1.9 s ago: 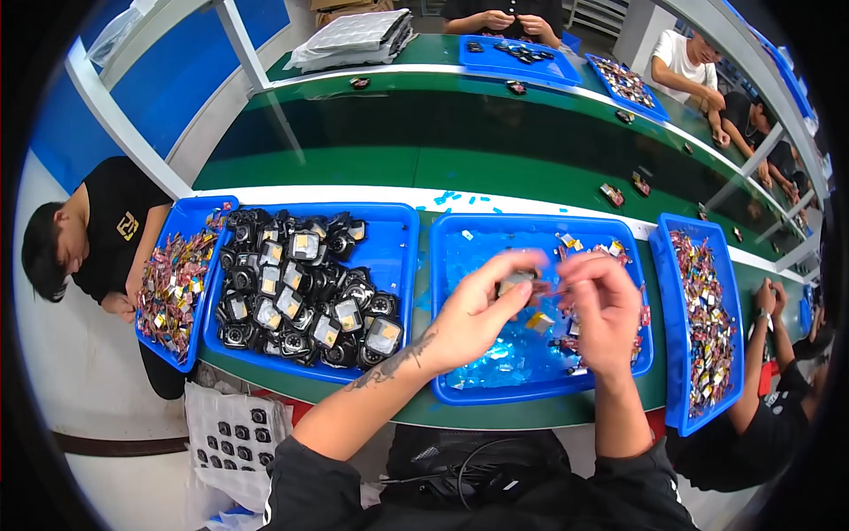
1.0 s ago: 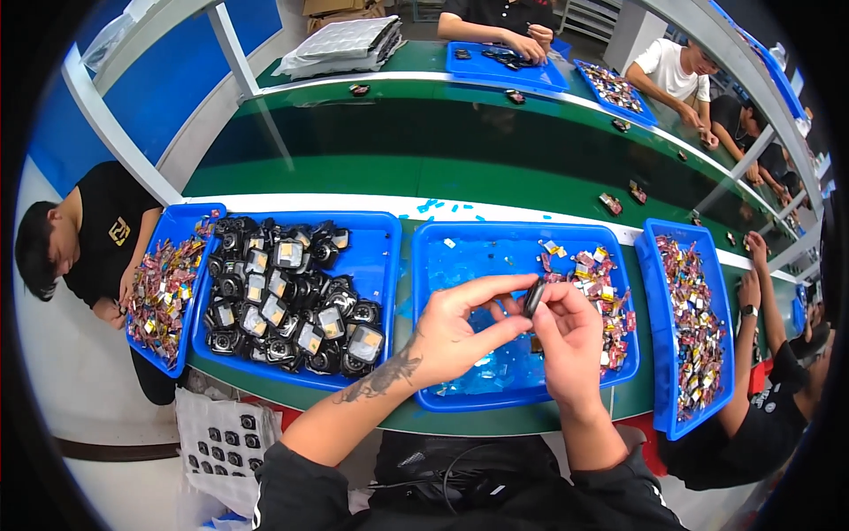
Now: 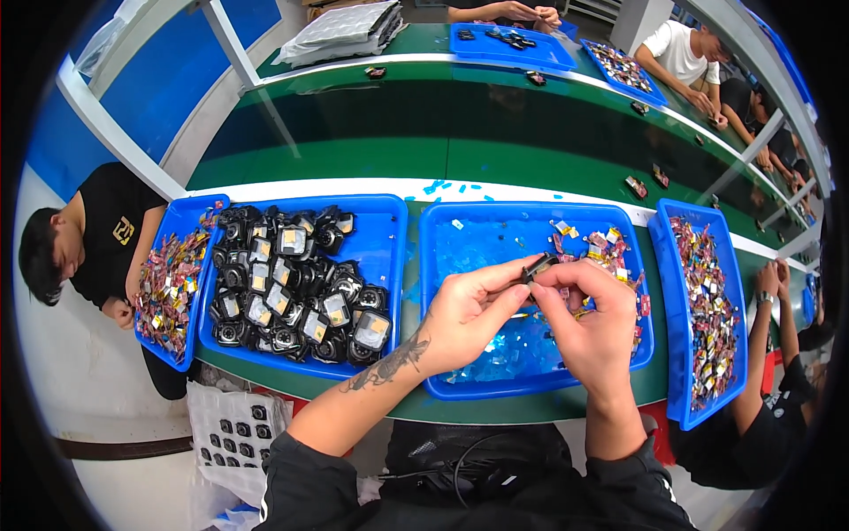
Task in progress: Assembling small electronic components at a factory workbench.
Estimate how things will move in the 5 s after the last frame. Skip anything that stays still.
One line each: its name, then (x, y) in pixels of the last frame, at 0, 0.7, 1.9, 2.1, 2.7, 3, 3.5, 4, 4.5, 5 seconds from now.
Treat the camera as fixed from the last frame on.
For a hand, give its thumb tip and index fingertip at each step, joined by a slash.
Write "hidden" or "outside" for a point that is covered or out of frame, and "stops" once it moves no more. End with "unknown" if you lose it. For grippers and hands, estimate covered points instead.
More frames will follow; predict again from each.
black smartwatch case: (536, 267) (552, 265) (561, 308) (556, 305) (528, 288) (522, 275) (593, 175) stops
black smartwatch case: (371, 331) (371, 331) (371, 331) (371, 331) (371, 331) (371, 331) (369, 318) (497, 224) (525, 273) (523, 277)
pink circuit board with battery: (537, 284) (559, 305) (577, 313) (572, 309) (535, 295) (519, 283) (591, 172) stops
pink circuit board with battery: hidden hidden hidden hidden hidden hidden hidden (570, 272) (559, 295) (555, 296)
left hand: (523, 293)/(537, 256) (523, 300)/(545, 256) (538, 324)/(545, 315) (536, 320)/(547, 308) (538, 311)/(537, 274) (508, 309)/(499, 238) (374, 320)/(365, 306) (515, 241)/(520, 207) (550, 312)/(548, 300) (548, 309)/(546, 300)
right hand: (541, 290)/(546, 282) (558, 311)/(566, 288) (556, 322)/(567, 304) (561, 318)/(576, 295) (547, 306)/(569, 266) (556, 270)/(564, 225) (572, 168)/(579, 157) (567, 277)/(580, 264) (564, 288)/(558, 284) (560, 294)/(557, 286)

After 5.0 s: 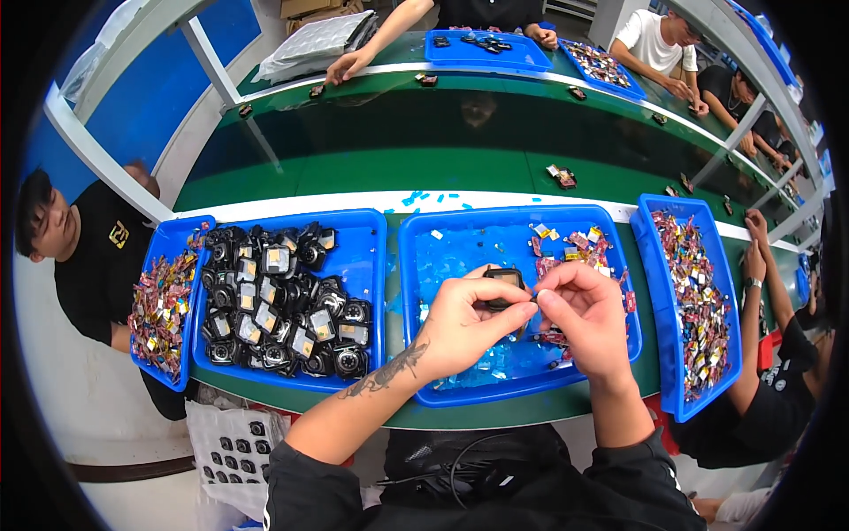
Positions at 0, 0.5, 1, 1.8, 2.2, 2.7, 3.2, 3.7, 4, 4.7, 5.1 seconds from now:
black smartwatch case: (503, 283) (502, 269) (531, 276) (532, 282) (530, 281) (532, 285) (521, 270) (501, 259) (498, 242) (493, 256) (478, 252)
pink circuit board with battery: (536, 300) (562, 288) (529, 293) (531, 300) (529, 300) (530, 311) (541, 350) (526, 331) (556, 287) hidden hidden
left hand: (529, 313)/(528, 304) (509, 283)/(518, 251) (518, 299)/(529, 260) (520, 307)/(530, 266) (519, 308)/(527, 266) (518, 308)/(527, 270) (504, 281)/(498, 263) (488, 268)/(502, 259) (484, 254)/(502, 249) (483, 265)/(499, 259) (489, 263)/(494, 248)
right hand: (540, 298)/(537, 290) (564, 292)/(557, 279) (534, 293)/(540, 286) (535, 299)/(542, 290) (534, 299)/(540, 289) (538, 295)/(565, 298) (563, 307)/(565, 297) (524, 333)/(536, 324) (560, 296)/(563, 285) unknown

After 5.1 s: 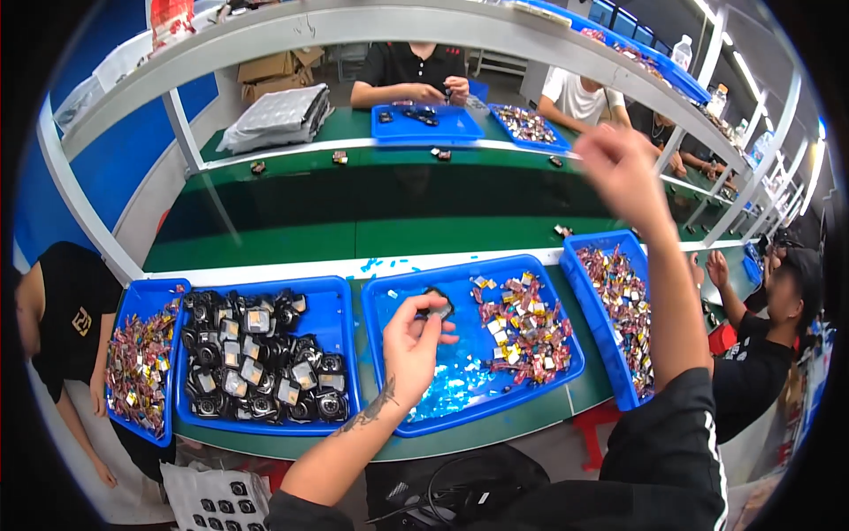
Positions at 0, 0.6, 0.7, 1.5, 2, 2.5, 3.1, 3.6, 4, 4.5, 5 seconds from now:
black smartwatch case: (435, 304) (440, 308) (455, 314) (481, 320) (469, 324) (479, 322) (472, 317) (481, 314) (496, 317) (484, 312) (500, 326)
pink circuit board with battery: hidden (506, 295) (488, 321) (505, 331) (489, 328) (496, 333) (475, 334) (481, 337) (493, 340) (493, 327) (512, 333)
left hand: (445, 313)/(448, 300) (469, 332)/(469, 313) (485, 345)/(482, 325) (484, 357)/(484, 345) (476, 352)/(476, 343) (482, 353)/(484, 348) (469, 340)/(468, 307) (475, 343)/(478, 309) (475, 342)/(477, 306) (473, 347)/(477, 324) (470, 359)/(479, 348)
right hand: (588, 156)/(588, 157) (514, 289)/(514, 294) (500, 318)/(497, 323) (495, 346)/(496, 315) (487, 336)/(494, 333) (498, 350)/(490, 329) (483, 335)/(476, 319) (486, 333)/(486, 325) (488, 336)/(503, 319) (496, 354)/(492, 350) (504, 349)/(500, 342)

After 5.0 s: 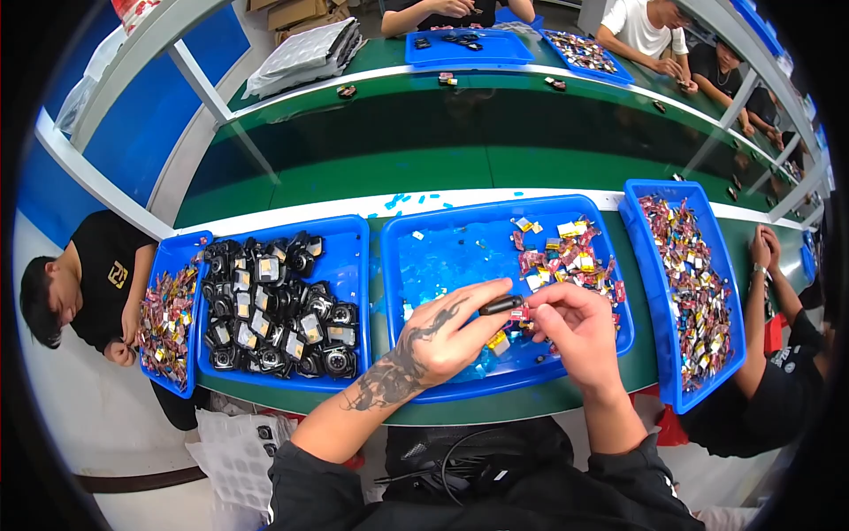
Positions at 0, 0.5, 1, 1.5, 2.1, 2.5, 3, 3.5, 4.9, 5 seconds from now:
black smartwatch case: (501, 305) (510, 308) (452, 309) (357, 324) (571, 161) (583, 161) stops
black smartwatch case: hidden hidden hidden hidden (313, 239) (444, 239) (473, 245) (480, 271) (492, 268) (491, 267)
pink circuit board with battery: (521, 315) (533, 323) (463, 315) (363, 329) (568, 158) (581, 159) stops
pink circuit board with battery: hidden hidden hidden hidden hidden (565, 239) (526, 263) (516, 289) (508, 288) (500, 291)
left hand: (493, 319)/(503, 308) (513, 332)/(511, 317) (512, 317)/(516, 283) (511, 307)/(510, 263) (314, 242)/(304, 226) (432, 227)/(436, 215) (499, 286)/(506, 263) (508, 310)/(509, 290) (486, 285)/(487, 238) (487, 287)/(487, 240)
right hand: (535, 311)/(531, 301) (537, 323)/(543, 325) (521, 314)/(538, 284) (521, 302)/(533, 260) (570, 162)/(583, 150) (564, 252)/(563, 234) (540, 271)/(534, 259) (516, 293)/(508, 275) (519, 285)/(519, 271) (511, 283)/(510, 268)

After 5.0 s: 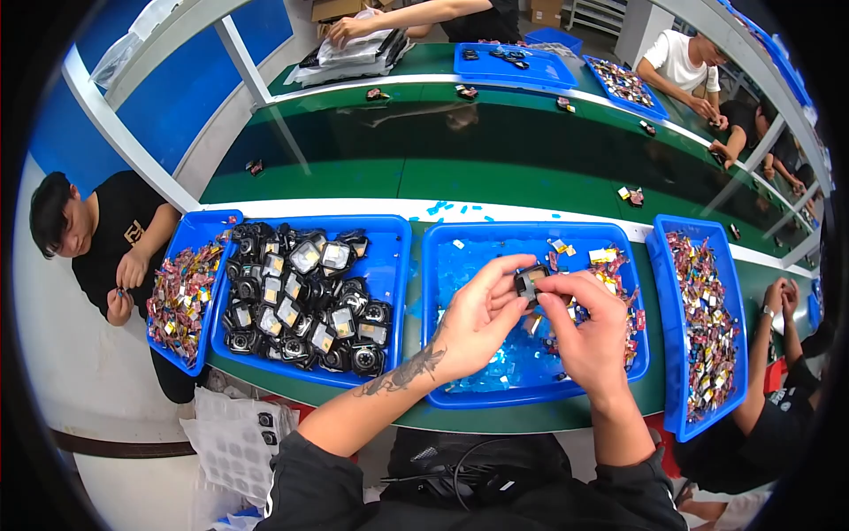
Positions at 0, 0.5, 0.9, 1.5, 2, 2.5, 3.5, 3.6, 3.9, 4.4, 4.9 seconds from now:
black smartwatch case: (531, 283) (536, 281) (544, 281) (552, 282) (543, 299) (538, 320) (543, 307) (536, 305) (516, 305) (565, 175) (583, 191)
black smartwatch case: (336, 256) (336, 256) (336, 256) (336, 256) (336, 256) (336, 256) (336, 256) (336, 256) (336, 256) (365, 249) (406, 239)
pink circuit board with battery: (537, 307) (534, 301) (542, 296) (569, 307) (554, 323) (555, 332) (545, 313) (538, 311) (520, 310) (560, 174) (581, 188)
left hand: (524, 301)/(529, 256) (529, 312)/(539, 270) (526, 315)/(538, 274) (526, 313)/(549, 287) (530, 321)/(541, 307) (528, 343)/(534, 330) (539, 326)/(542, 275) (539, 325)/(539, 275) (534, 321)/(532, 277) (360, 256)/(347, 240) (417, 228)/(413, 218)
right hand: (548, 300)/(550, 286) (542, 296)/(545, 293) (537, 302)/(553, 296) (557, 321)/(562, 298) (547, 334)/(550, 323) (549, 337)/(556, 325) (543, 317)/(557, 292) (544, 318)/(557, 289) (545, 313)/(553, 279) (566, 177)/(572, 165) (595, 276)/(592, 267)

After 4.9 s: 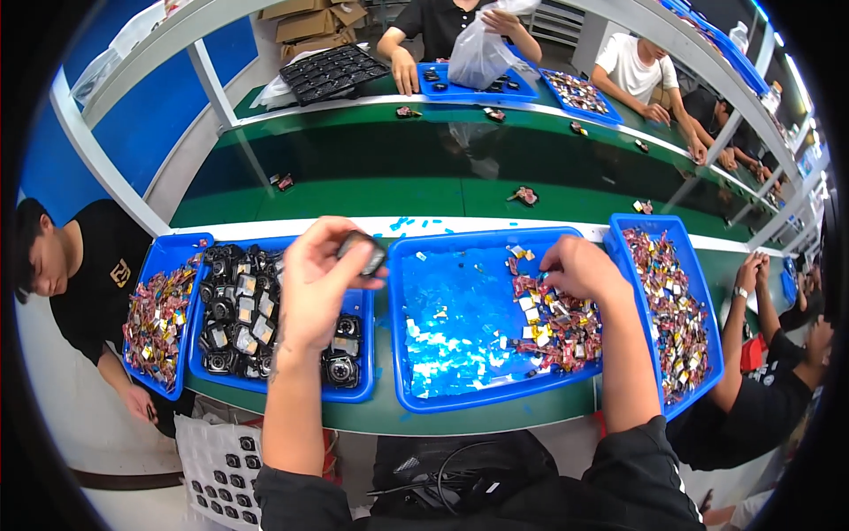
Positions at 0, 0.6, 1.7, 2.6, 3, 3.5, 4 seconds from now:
black smartwatch case: (362, 255) (479, 297) (468, 308) (468, 311) (473, 322) (468, 307) (467, 315)
pink circuit board with battery: (547, 279) (506, 326) (503, 330) (497, 341) (503, 337) (502, 327) (497, 329)
left hand: (372, 244)/(368, 234) (502, 331)/(503, 318) (491, 331)/(494, 323) (490, 332)/(490, 329) (496, 329)/(501, 328) (500, 337)/(496, 325) (488, 332)/(484, 324)
right hand: (552, 277)/(549, 268) (519, 307)/(519, 294) (510, 310)/(511, 303) (530, 297)/(532, 289) (510, 331)/(514, 318) (509, 322)/(508, 308) (504, 318)/(511, 318)

